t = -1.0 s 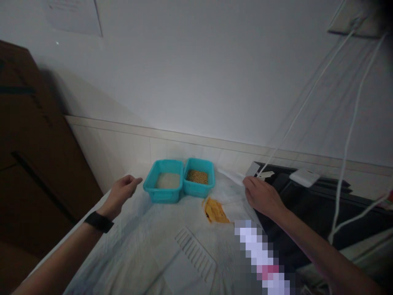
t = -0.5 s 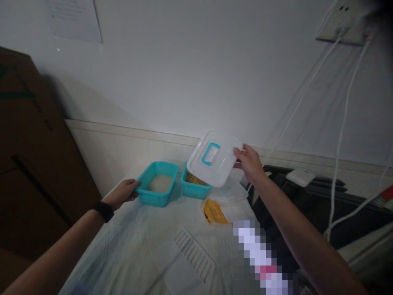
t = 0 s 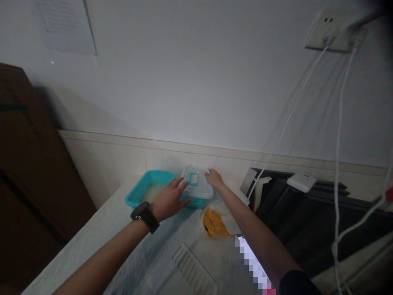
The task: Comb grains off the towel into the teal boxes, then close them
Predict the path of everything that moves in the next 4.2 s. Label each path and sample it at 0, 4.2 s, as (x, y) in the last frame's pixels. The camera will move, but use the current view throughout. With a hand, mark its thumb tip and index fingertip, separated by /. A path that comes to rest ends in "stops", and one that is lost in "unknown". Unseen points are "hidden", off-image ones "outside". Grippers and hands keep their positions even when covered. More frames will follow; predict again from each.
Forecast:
white lid with teal handle: (196, 182) (195, 191)
right hand: (205, 174)/(205, 172) (160, 175)/(161, 172)

